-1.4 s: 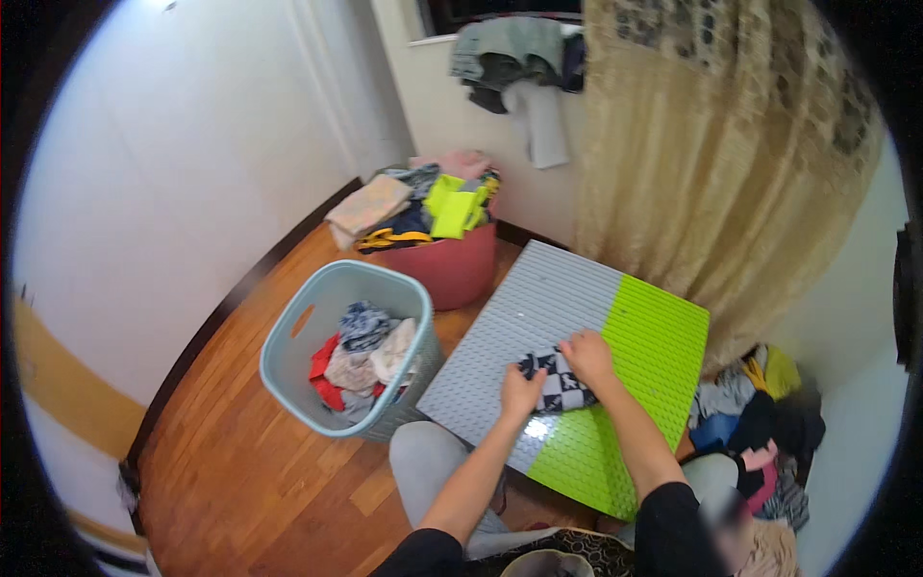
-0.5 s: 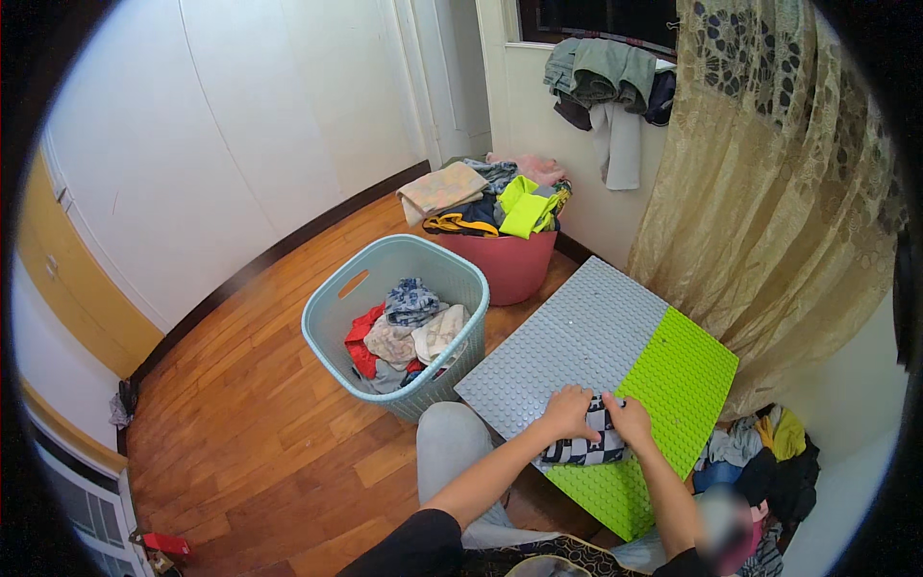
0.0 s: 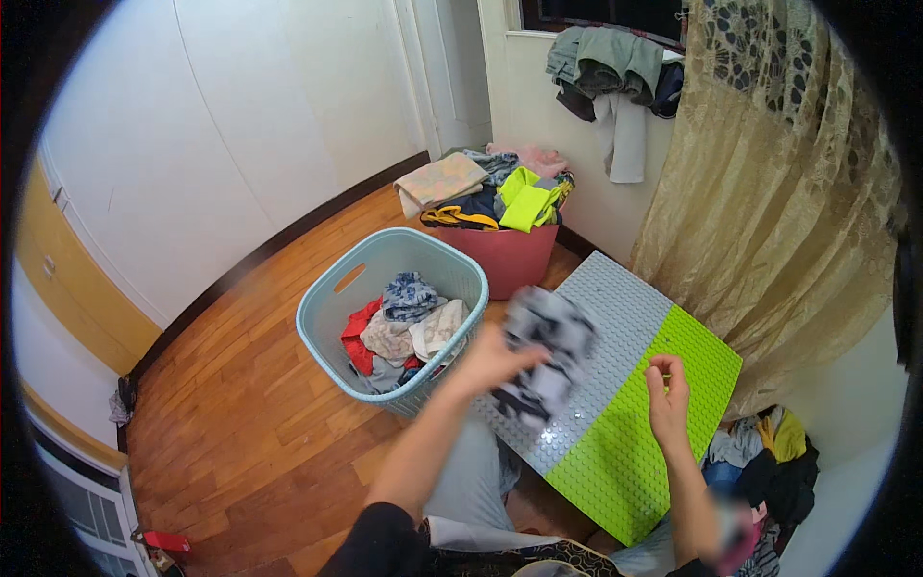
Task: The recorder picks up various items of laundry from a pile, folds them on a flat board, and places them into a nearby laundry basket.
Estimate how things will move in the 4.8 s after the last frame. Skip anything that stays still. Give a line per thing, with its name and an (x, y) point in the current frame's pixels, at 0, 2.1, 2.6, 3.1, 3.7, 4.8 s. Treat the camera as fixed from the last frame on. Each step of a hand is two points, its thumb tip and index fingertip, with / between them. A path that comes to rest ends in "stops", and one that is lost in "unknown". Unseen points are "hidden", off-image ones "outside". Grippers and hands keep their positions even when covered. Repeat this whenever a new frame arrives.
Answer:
light gray tank top: (733, 444) (733, 444) (733, 444) (720, 447) (830, 425) (618, 374)
left hand: (539, 358)/(530, 342) (539, 370)/(544, 332) (514, 447)/(542, 381) (504, 454)/(523, 382) (577, 441)/(593, 381) (569, 352)/(562, 333)
right hand: (644, 376)/(650, 365) (669, 418)/(551, 375) (744, 408)/(748, 403) (690, 473)/(694, 469) (866, 396)/(863, 383) (691, 382)/(702, 374)

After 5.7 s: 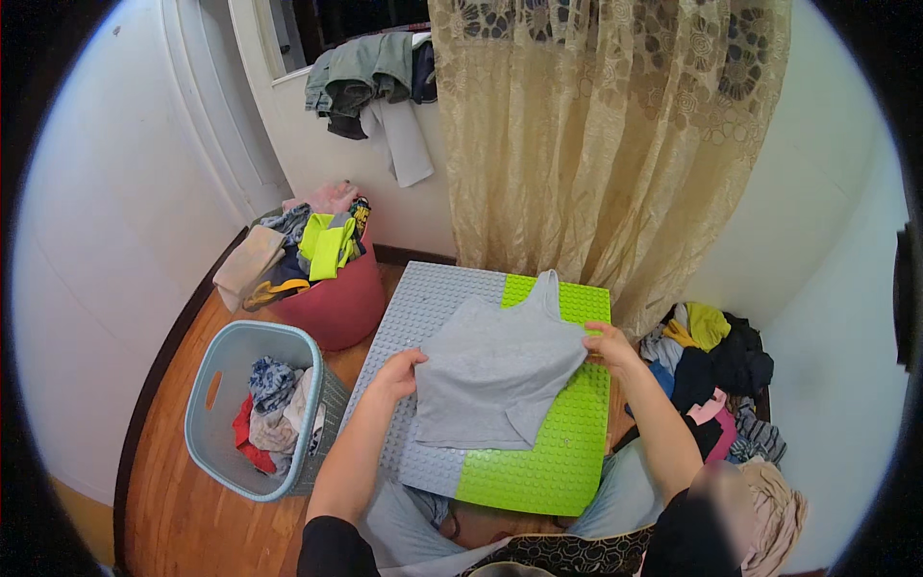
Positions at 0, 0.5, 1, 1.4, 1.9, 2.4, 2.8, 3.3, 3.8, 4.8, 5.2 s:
light gray tank top: (495, 369) (494, 344) (501, 333) (486, 337) (493, 369) (491, 366) (492, 347) (478, 278) (495, 392) (467, 392) (450, 402)
left hand: (424, 357)/(433, 349) (389, 335)/(394, 322) (360, 333)/(360, 331) (374, 312)/(368, 308) (417, 406)/(405, 408) (433, 374)/(423, 379) (366, 326)/(372, 329) (343, 296)/(346, 302) (427, 414)/(420, 412) (508, 419)/(502, 409) (427, 433)/(412, 427)
right hand: (580, 340)/(580, 330) (603, 309)/(597, 299) (645, 292)/(641, 292) (610, 281)/(611, 281) (581, 375)/(586, 367) (559, 363)/(564, 362) (610, 299)/(611, 291) (616, 261)/(616, 247) (573, 397)/(579, 390) (501, 337)/(511, 338) (452, 351)/(462, 344)

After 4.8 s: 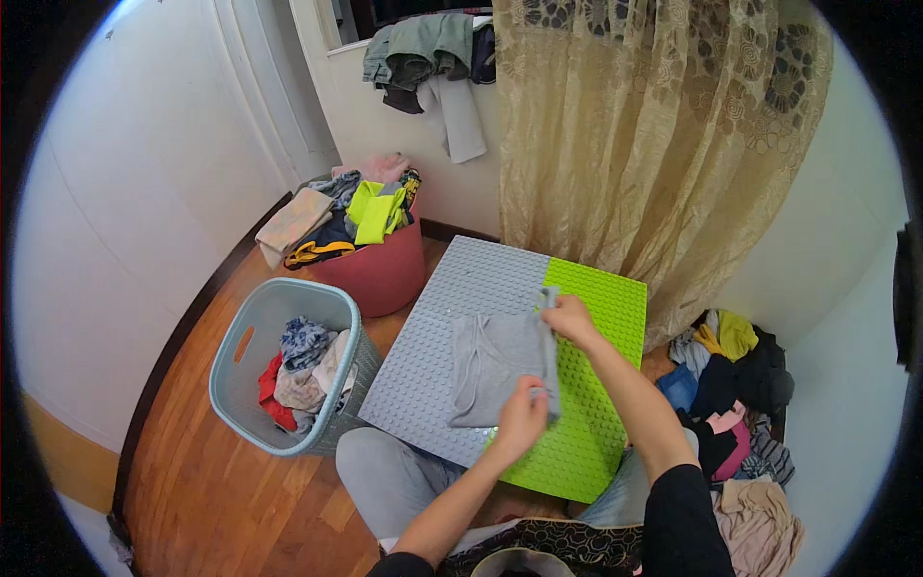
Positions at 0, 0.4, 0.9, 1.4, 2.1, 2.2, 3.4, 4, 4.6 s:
light gray tank top: (502, 366) (485, 375) (489, 376) (481, 379) (465, 409) (454, 409) hidden hidden hidden
black pants: (712, 444) (712, 444) (712, 444) (712, 444) (712, 444) (712, 444) (712, 444) (665, 461) (713, 453)
light pink garment: hidden hidden hidden hidden hidden hidden (639, 546) (639, 546) (676, 530)
left hand: (539, 398)/(535, 387) (457, 404)/(443, 396) (466, 374)/(455, 368) (465, 355)/(460, 341) (436, 406)/(431, 387) (421, 407)/(415, 388) (385, 414)/(386, 396) (497, 460)/(502, 439) (516, 449)/(517, 425)
right hand: (540, 317)/(549, 320) (492, 326)/(502, 321) (503, 352)/(514, 352) (502, 354)/(504, 358) (498, 378)/(497, 362) (492, 377)/(490, 363) (693, 354)/(690, 348) (651, 497)/(664, 496) (752, 403)/(745, 401)

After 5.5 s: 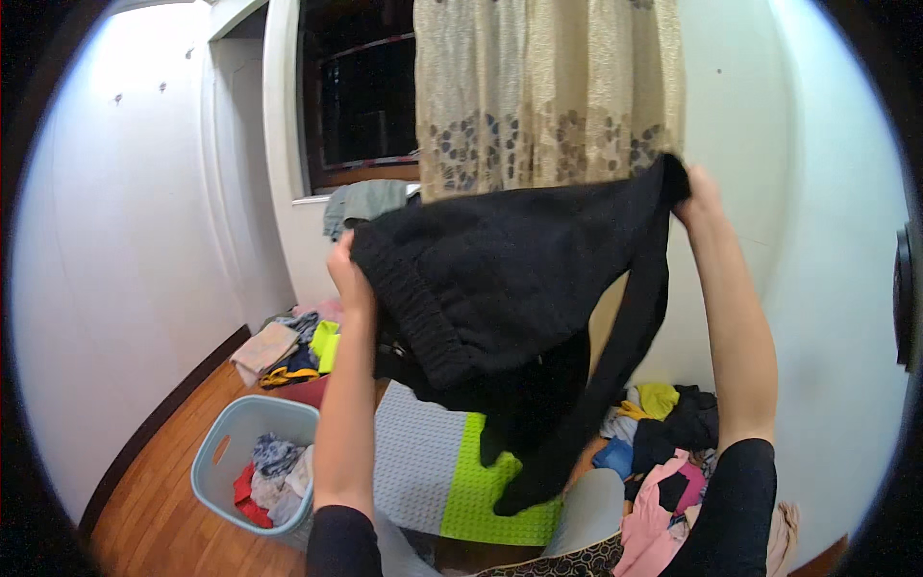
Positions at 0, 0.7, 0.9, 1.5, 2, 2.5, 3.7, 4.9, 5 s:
black pants: (512, 296) (461, 448) (468, 459) (462, 467) (471, 453) (491, 332) (497, 436) (502, 441) (503, 431)
left hand: (372, 236)/(376, 226) (418, 383)/(403, 371) (396, 452)/(387, 433) (373, 438)/(373, 441) (363, 429)/(352, 420) (451, 230)/(450, 225) (467, 443)/(465, 422) (486, 478)/(480, 474) (479, 468)/(481, 465)
right hand: (669, 162)/(661, 159) (465, 388)/(466, 383) (502, 396)/(498, 395) (522, 438)/(513, 428) (546, 387)/(545, 387) (455, 203)/(444, 218) (515, 439)/(524, 424) (534, 471)/(541, 462) (535, 463)/(532, 459)

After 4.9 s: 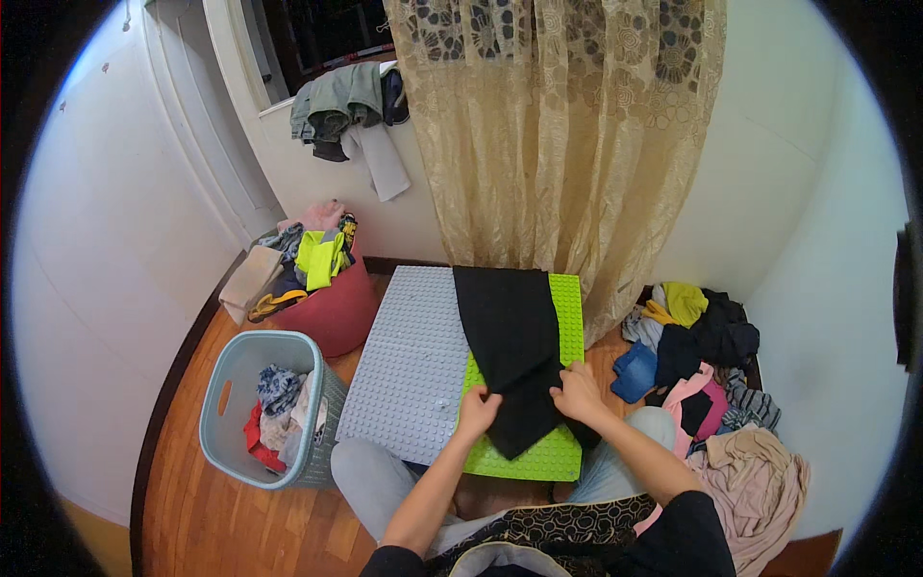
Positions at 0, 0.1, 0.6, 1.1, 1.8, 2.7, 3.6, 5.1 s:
black pants: (516, 353) (516, 343) (505, 370) (501, 376) (476, 408) (506, 394) (506, 367) (510, 404)
left hand: (499, 399)/(492, 393) (489, 390)/(492, 385) (495, 462)/(503, 459) (483, 475)/(488, 469) (433, 563)/(447, 507) (414, 509)/(454, 465) (467, 447)/(439, 421) (454, 511)/(461, 493)
right hand: (553, 390)/(561, 379) (554, 384)/(550, 376) (513, 466)/(508, 454) (519, 458)/(513, 444) (504, 463)/(478, 428) (525, 540)/(507, 529) (529, 440)/(526, 434) (564, 509)/(558, 497)

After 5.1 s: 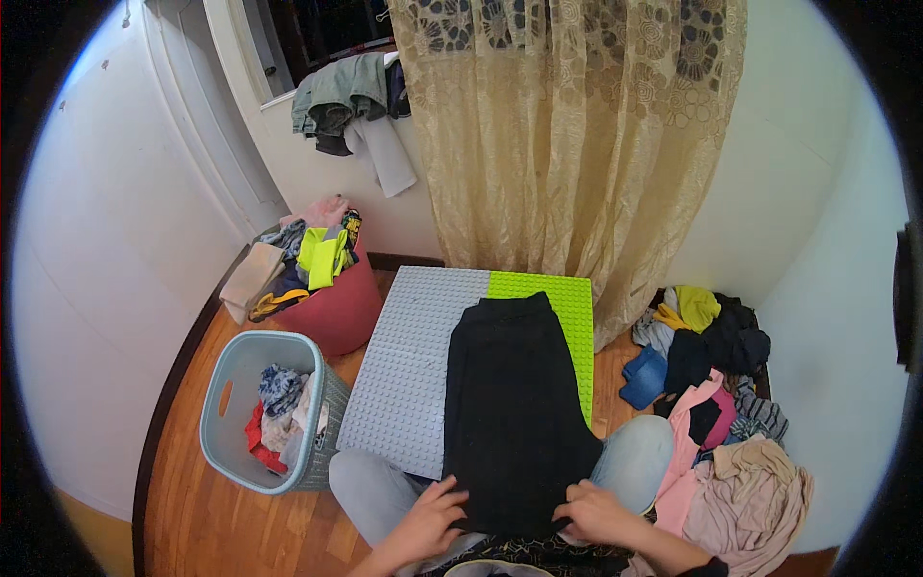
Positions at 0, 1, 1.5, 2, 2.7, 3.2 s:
black pants: (516, 415) (512, 365) (511, 357) (512, 397) (506, 399) (520, 419)
left hand: (456, 523)/(463, 505) (501, 364)/(491, 332) (482, 418)/(493, 388) (446, 344)/(460, 324) (454, 367)/(453, 355) (492, 420)/(486, 395)
right hand: (568, 523)/(562, 510) (508, 357)/(516, 325) (528, 410)/(517, 386) (573, 326)/(554, 315) (542, 354)/(538, 349) (545, 450)/(547, 431)

